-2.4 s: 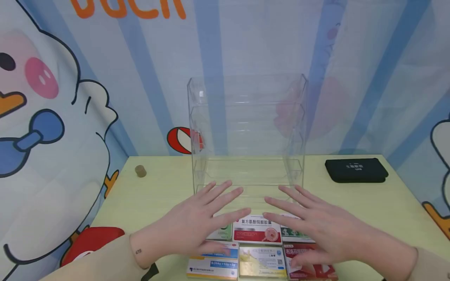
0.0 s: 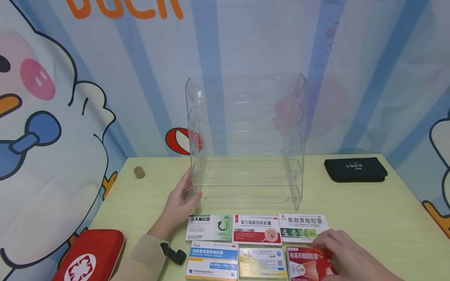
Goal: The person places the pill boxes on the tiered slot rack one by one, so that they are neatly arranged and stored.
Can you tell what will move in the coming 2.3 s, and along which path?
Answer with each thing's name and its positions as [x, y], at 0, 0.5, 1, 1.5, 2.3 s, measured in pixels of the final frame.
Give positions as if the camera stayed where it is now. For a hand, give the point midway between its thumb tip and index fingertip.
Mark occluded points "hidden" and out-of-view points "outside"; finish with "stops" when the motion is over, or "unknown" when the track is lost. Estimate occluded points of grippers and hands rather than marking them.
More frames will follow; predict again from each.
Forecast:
red pill box: [311, 264] [309, 255] [277, 189] [248, 132] [232, 87]
right hand: [306, 254] [308, 238] [283, 181] [259, 129] [242, 88]

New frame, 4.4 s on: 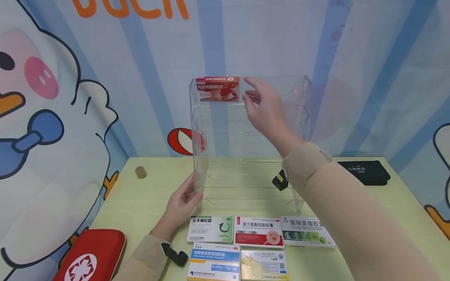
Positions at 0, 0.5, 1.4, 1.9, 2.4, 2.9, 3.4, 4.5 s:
yellow and white pill box: [264, 265] [264, 265] [264, 265] [264, 265] [265, 266] [267, 269] [267, 269] [278, 198]
right hand: [241, 92] [249, 123] [265, 211] [266, 241] [270, 249] [272, 253] [272, 257] [288, 195]

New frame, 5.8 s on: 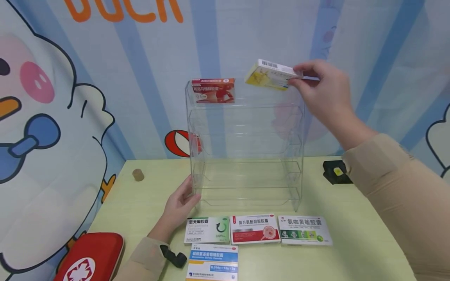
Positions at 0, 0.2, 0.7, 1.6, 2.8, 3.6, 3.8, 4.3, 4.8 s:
yellow and white pill box: [272, 75] [271, 71] [274, 80] [276, 90] stops
right hand: [286, 81] [284, 77] [284, 80] [284, 88] [262, 136] [242, 191] [236, 203] [228, 221] [224, 239]

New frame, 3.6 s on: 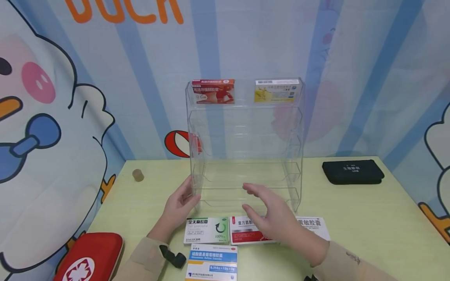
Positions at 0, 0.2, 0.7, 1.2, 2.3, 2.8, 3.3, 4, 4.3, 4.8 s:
blue, white and orange pill box: [212, 264] [212, 264] [212, 264] [212, 264] [212, 267] [211, 269] [214, 263] [234, 179] [234, 151] [235, 118]
right hand: [241, 191] [236, 203] [227, 221] [223, 239] [221, 255] [221, 256] [227, 244] [248, 174] [248, 149] [250, 120]

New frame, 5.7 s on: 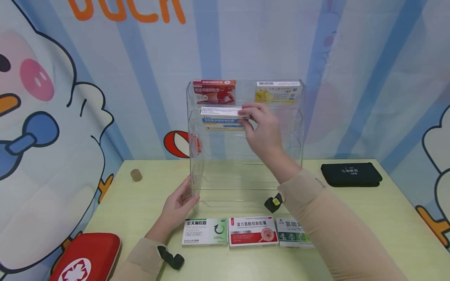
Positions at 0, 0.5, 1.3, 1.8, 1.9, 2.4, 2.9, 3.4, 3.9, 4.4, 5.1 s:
blue, white and orange pill box: [224, 119] [219, 120] [215, 119] stops
white pill box with green picture strip: [296, 233] [296, 233] [296, 233] [296, 233] [296, 233] [296, 233] [296, 233] [296, 233] [307, 234] [309, 235] [291, 188]
right hand: [237, 118] [234, 118] [235, 119] [248, 144] [250, 152] [267, 193] [288, 214] [297, 219] [298, 222] [304, 220] [298, 180]

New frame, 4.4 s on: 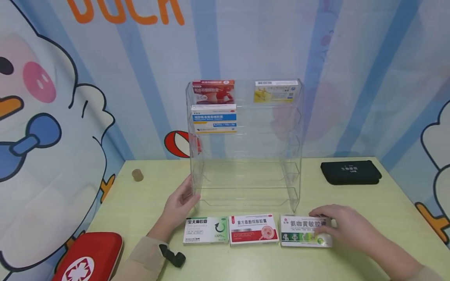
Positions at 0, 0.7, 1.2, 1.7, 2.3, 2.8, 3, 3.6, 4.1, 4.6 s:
white pill box with green picture strip: [306, 231] [287, 185] [269, 126] [267, 105] [270, 114] [271, 118] stops
right hand: [304, 218] [297, 178] [283, 126] [278, 105] [277, 111] [277, 114] [277, 115] [277, 123] [265, 163] [256, 199]

